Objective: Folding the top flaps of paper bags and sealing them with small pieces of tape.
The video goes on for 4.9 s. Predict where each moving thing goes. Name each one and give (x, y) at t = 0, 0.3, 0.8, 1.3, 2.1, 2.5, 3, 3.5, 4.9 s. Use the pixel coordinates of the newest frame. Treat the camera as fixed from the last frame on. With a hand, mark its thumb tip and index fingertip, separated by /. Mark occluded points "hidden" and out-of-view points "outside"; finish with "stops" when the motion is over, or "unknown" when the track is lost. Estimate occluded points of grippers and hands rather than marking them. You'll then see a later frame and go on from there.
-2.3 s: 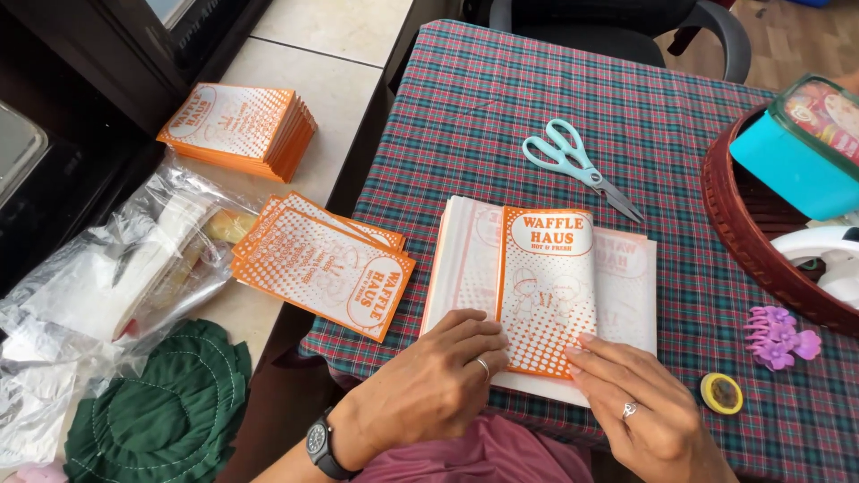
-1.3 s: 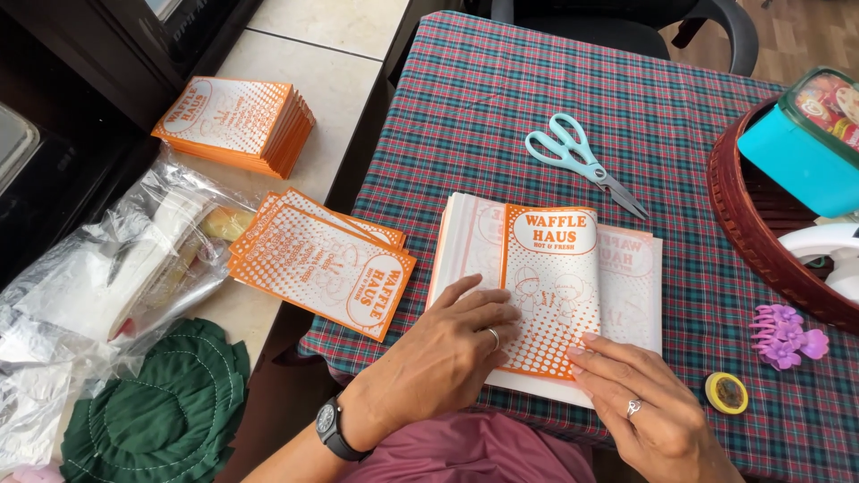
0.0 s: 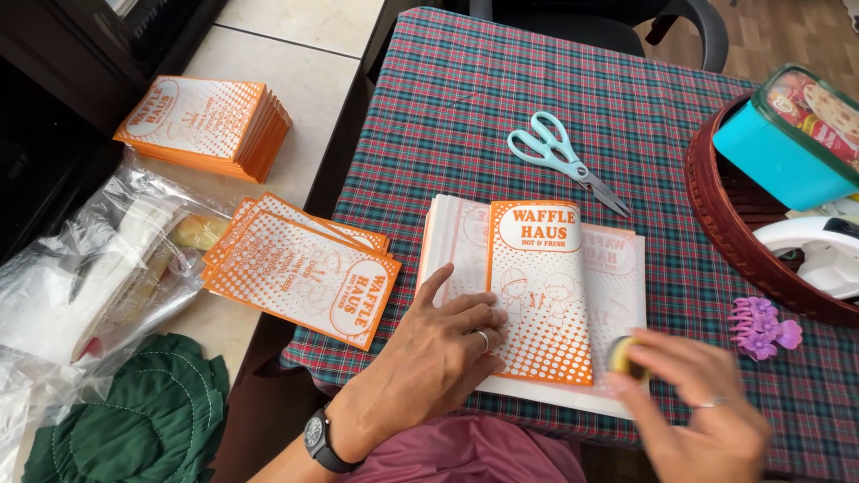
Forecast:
folded orange and white Waffle Haus paper bag: (538, 291) (533, 289) (535, 290) (538, 293) (539, 293) (539, 294) (538, 293) (537, 293) (314, 259)
small yellow tape roll: (625, 358) (575, 362) (579, 265) (583, 224) (758, 374) (610, 370) (580, 321) (580, 358) (708, 370)
left hand: (499, 356)/(496, 346) (499, 357)/(495, 338) (490, 361)/(533, 356) (489, 360)/(534, 356) (496, 361)/(517, 335) (495, 363)/(511, 328) (484, 361)/(525, 363) (496, 367)/(509, 331) (295, 265)/(265, 240)
right hand: (607, 370)/(630, 352) (554, 377)/(567, 356) (561, 280)/(574, 257) (565, 238)/(576, 213) (741, 373)/(765, 366) (594, 386)/(613, 359) (561, 343)/(569, 312) (561, 374)/(568, 345) (695, 360)/(730, 356)

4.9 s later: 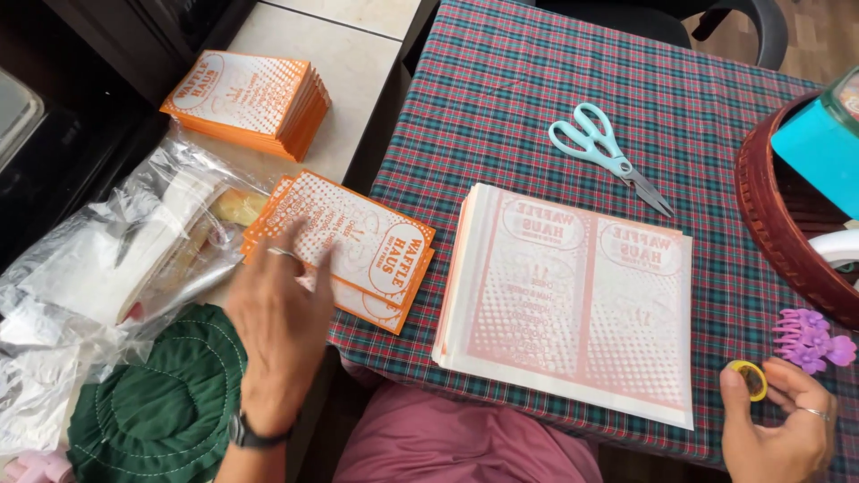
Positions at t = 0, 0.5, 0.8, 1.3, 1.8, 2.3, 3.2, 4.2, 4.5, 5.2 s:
small yellow tape roll: (745, 381) (714, 387) stops
left hand: (330, 246)/(303, 218) (481, 382)/(465, 330) (481, 384)/(465, 337) (480, 377)/(461, 352) (483, 379)/(457, 326) (482, 383)/(454, 317) (484, 385)/(460, 321) (471, 380)/(460, 351) stops
right hand: (732, 369)/(771, 368) (662, 428)/(697, 381) (656, 417)/(686, 381) (650, 417)/(687, 376) (557, 267)/(578, 191) (610, 258)/(635, 189) (651, 440)/(688, 352) (665, 415)/(679, 384) (663, 417)/(675, 396) (657, 414)/(664, 399)

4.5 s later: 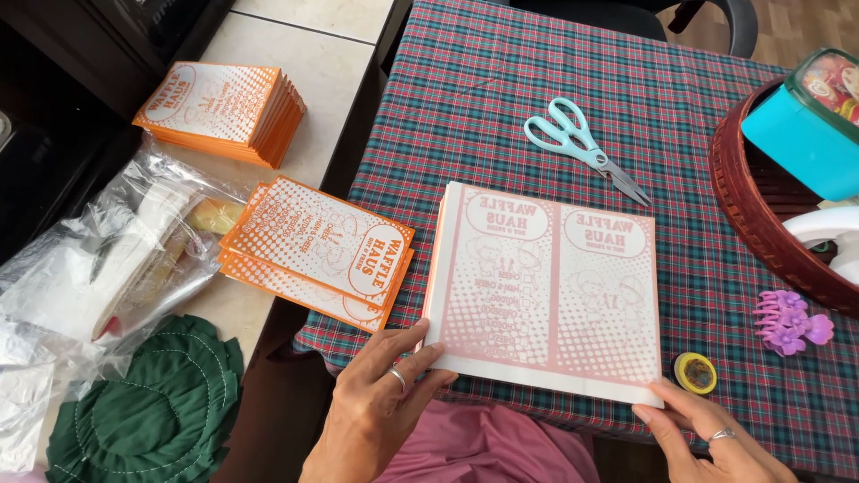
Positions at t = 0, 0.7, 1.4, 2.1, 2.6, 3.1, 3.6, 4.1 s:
left hand: (451, 373)/(438, 350) (451, 373)/(437, 347) (445, 370)/(438, 352) (502, 378)/(471, 346) (520, 372)/(510, 362) (523, 368)/(512, 363) (521, 368)/(509, 363) (529, 376)/(507, 362)
right hand: (644, 400)/(654, 379) (639, 397)/(644, 382) (637, 396)/(644, 383) (632, 394)/(644, 385) (633, 392)/(643, 385) (633, 394)/(647, 384) (553, 382)/(561, 366) (557, 384)/(560, 367)

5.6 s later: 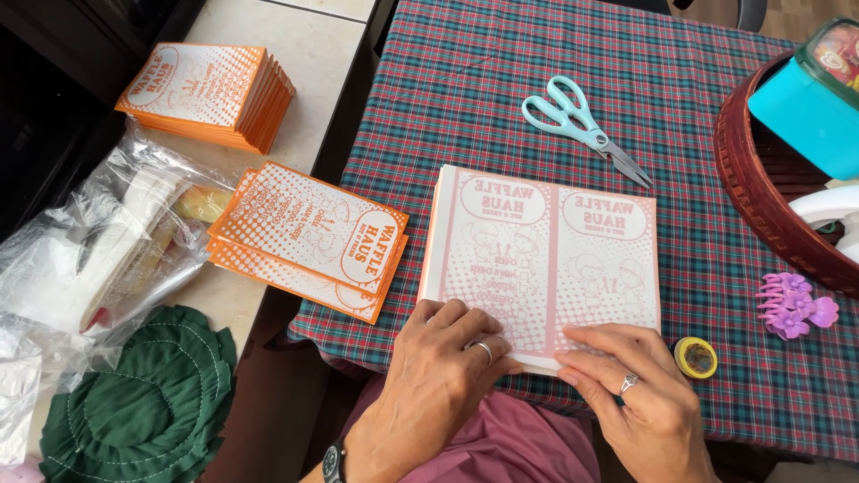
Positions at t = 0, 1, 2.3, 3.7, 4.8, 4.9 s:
left hand: (530, 353)/(501, 349) (526, 349)/(500, 354) (473, 360)/(480, 347) (453, 364)/(431, 345) (444, 331)/(431, 331) (444, 330)/(429, 336)
right hand: (561, 366)/(560, 352) (558, 364)/(559, 353) (544, 361)/(548, 354) (547, 360)/(548, 352) stops

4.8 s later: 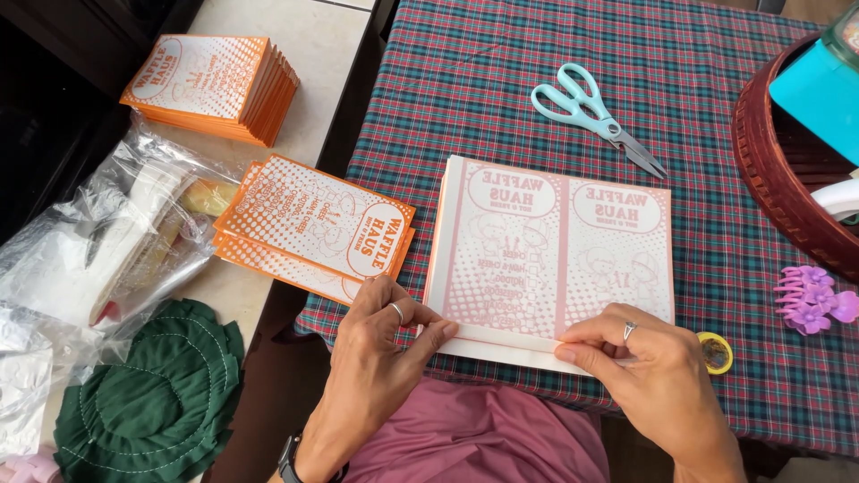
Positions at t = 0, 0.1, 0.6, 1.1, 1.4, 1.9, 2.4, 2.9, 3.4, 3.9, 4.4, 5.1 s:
left hand: (451, 326)/(438, 326) (451, 325)/(436, 331) (450, 320)/(432, 334) (449, 323)/(432, 335) (449, 322)/(434, 335) (450, 325)/(429, 340) (451, 322)/(426, 342) (444, 322)/(415, 320) (468, 368)/(474, 341) (479, 373)/(529, 341) (489, 375)/(555, 343) (498, 376)/(562, 343)
right hand: (560, 350)/(565, 348) (560, 349)/(562, 343) (559, 347)/(562, 349) (558, 347)/(559, 346) (557, 348)/(561, 345) (557, 349)/(561, 346) (558, 349)/(560, 344) (557, 350)/(560, 344) (556, 348)/(559, 347) (557, 348)/(561, 345) (591, 354)/(595, 348) (613, 358)/(615, 355)

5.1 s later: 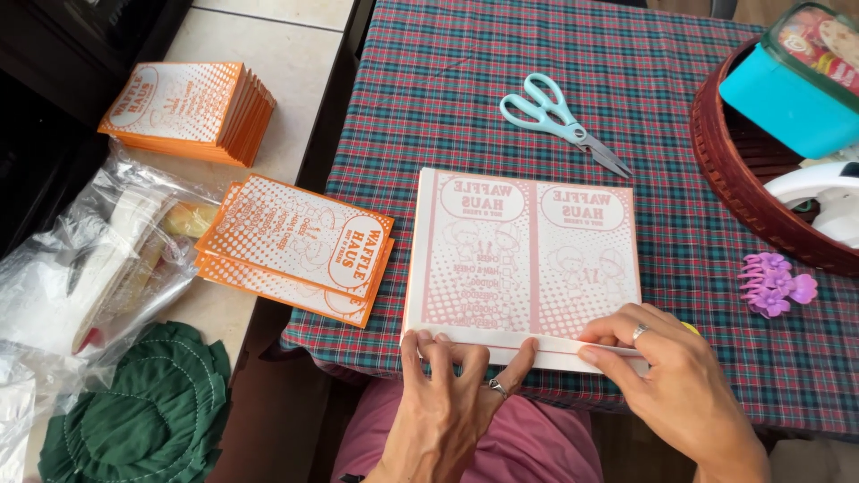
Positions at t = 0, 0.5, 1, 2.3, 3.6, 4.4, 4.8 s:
small yellow tape roll: (690, 329) hidden hidden (576, 359) (595, 357) (544, 353) (516, 349)
left hand: (478, 375)/(536, 339) (473, 370)/(545, 343) (469, 371)/(543, 340) (482, 382)/(539, 340) (464, 374)/(505, 346) (461, 385)/(478, 342) (475, 381)/(489, 335)
right hand: (585, 350)/(588, 348) (586, 352)/(581, 342) (609, 348)/(616, 338) (558, 376)/(562, 353) (574, 373)/(584, 348) (524, 375)/(533, 338) (491, 371)/(500, 333)

